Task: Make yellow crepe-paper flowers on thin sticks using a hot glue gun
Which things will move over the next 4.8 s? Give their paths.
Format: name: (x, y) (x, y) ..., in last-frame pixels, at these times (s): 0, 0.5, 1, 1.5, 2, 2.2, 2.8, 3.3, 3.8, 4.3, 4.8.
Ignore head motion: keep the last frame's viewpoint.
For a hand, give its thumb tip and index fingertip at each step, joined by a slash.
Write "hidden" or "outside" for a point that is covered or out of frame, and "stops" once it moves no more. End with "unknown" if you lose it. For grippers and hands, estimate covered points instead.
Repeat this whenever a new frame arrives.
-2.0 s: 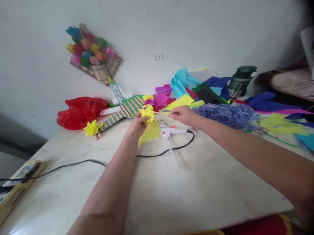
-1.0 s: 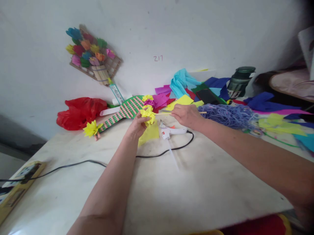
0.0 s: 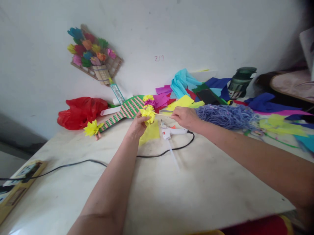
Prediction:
left hand: (151, 118)/(147, 106) (151, 118)/(147, 105) (150, 118)/(145, 104) (147, 114)/(146, 106) (149, 112)/(145, 107) (147, 111)/(143, 110) (147, 113)/(144, 113) stops

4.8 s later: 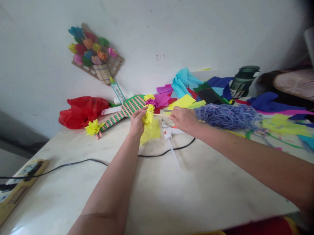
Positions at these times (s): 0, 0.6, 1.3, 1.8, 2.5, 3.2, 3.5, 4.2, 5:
yellow crepe-paper flower: (149, 115) (149, 115) (148, 115) (148, 115) (148, 116) (148, 114) (150, 115) (160, 125) (170, 142)
thin wooden stick: (169, 116) (168, 116) (169, 117) (168, 116) (169, 117) (181, 106) (181, 112) (181, 122) (214, 128)
left hand: (147, 112)/(146, 112) (146, 112)/(145, 114) (146, 112)/(144, 114) (146, 112)/(144, 114) (146, 112)/(144, 114) (145, 111)/(143, 113) (148, 110)/(146, 113) (163, 115)/(159, 118) (174, 131)/(169, 132)
right hand: (170, 116)/(172, 118) (170, 117)/(171, 118) (170, 116)/(171, 118) (170, 117)/(172, 118) (170, 117)/(172, 119) (183, 107)/(183, 110) (186, 114)/(187, 115) (182, 122)/(182, 120) (182, 131)/(177, 124)

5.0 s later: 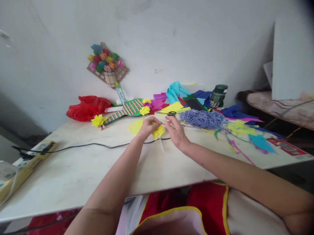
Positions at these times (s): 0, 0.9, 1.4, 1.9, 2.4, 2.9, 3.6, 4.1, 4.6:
left hand: (161, 124)/(158, 124) (160, 125)/(157, 125) (158, 126)/(155, 126) (155, 124)/(153, 121) (160, 128)/(155, 122) (156, 127)/(152, 120) (158, 127)/(156, 119) (155, 127)/(153, 119) (156, 128)/(154, 119)
right hand: (165, 121)/(164, 118) (166, 121)/(164, 126) (159, 126)/(160, 130) (161, 129)/(160, 129) (162, 127)/(161, 126) (169, 122)/(170, 125) (172, 122)/(173, 125) (170, 122)/(169, 127) (169, 124)/(166, 127)

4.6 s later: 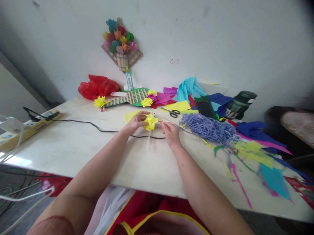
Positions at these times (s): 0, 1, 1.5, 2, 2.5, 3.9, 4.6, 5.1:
yellow crepe-paper flower: (151, 122) (153, 125) (152, 124) (154, 125) (151, 121) (142, 117) stops
thin wooden stick: (189, 132) (189, 132) (189, 132) (189, 132) (189, 132) (173, 115) (155, 114) (150, 116)
left hand: (147, 124)/(150, 114) (150, 128)/(153, 118) (150, 127)/(152, 118) (152, 128)/(156, 117) (152, 118)/(154, 116) (144, 115)/(142, 118) (141, 106)/(142, 111) (144, 108)/(146, 108)
right hand: (162, 123)/(160, 126) (159, 123)/(158, 125) (156, 123)/(155, 124) (159, 123)/(157, 124) (158, 121)/(156, 122) (177, 118)/(175, 119) (157, 115)/(156, 120) (152, 119)/(152, 125)

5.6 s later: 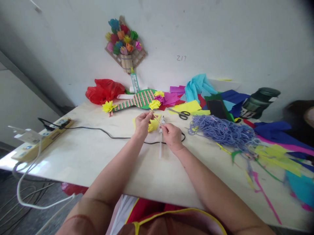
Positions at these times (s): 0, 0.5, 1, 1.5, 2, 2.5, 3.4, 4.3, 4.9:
left hand: (153, 112)/(154, 115) (153, 111)/(152, 116) (150, 112)/(149, 119) (145, 113)/(146, 119) (149, 109)/(147, 119) (148, 111)/(145, 120) (157, 114)/(157, 114) (151, 111)/(155, 114) (152, 112)/(153, 115)

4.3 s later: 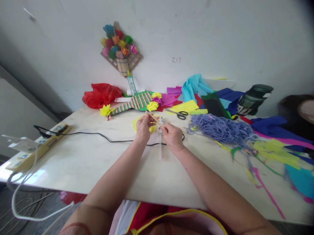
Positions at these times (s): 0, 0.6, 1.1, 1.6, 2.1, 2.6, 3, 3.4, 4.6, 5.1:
thin wooden stick: (159, 123) (158, 124) (158, 124) (158, 124) (157, 124) (157, 125) (156, 126) (155, 127) (154, 128) (159, 124)
left hand: (149, 112)/(153, 116) (150, 114)/(151, 116) (151, 114)/(152, 115) (152, 114)/(152, 112) (150, 114)/(150, 115) (151, 114)/(151, 115) (152, 115)/(152, 113) (150, 114)/(150, 114) (138, 112)/(139, 113) (120, 118)/(119, 114)
right hand: (162, 127)/(162, 130) (163, 128)/(161, 130) (162, 127)/(160, 130) (159, 127)/(161, 132) (159, 129)/(159, 133) (159, 129)/(160, 134) (156, 127)/(158, 134) (155, 129)/(157, 135) (155, 130)/(157, 137) (161, 128)/(160, 131)

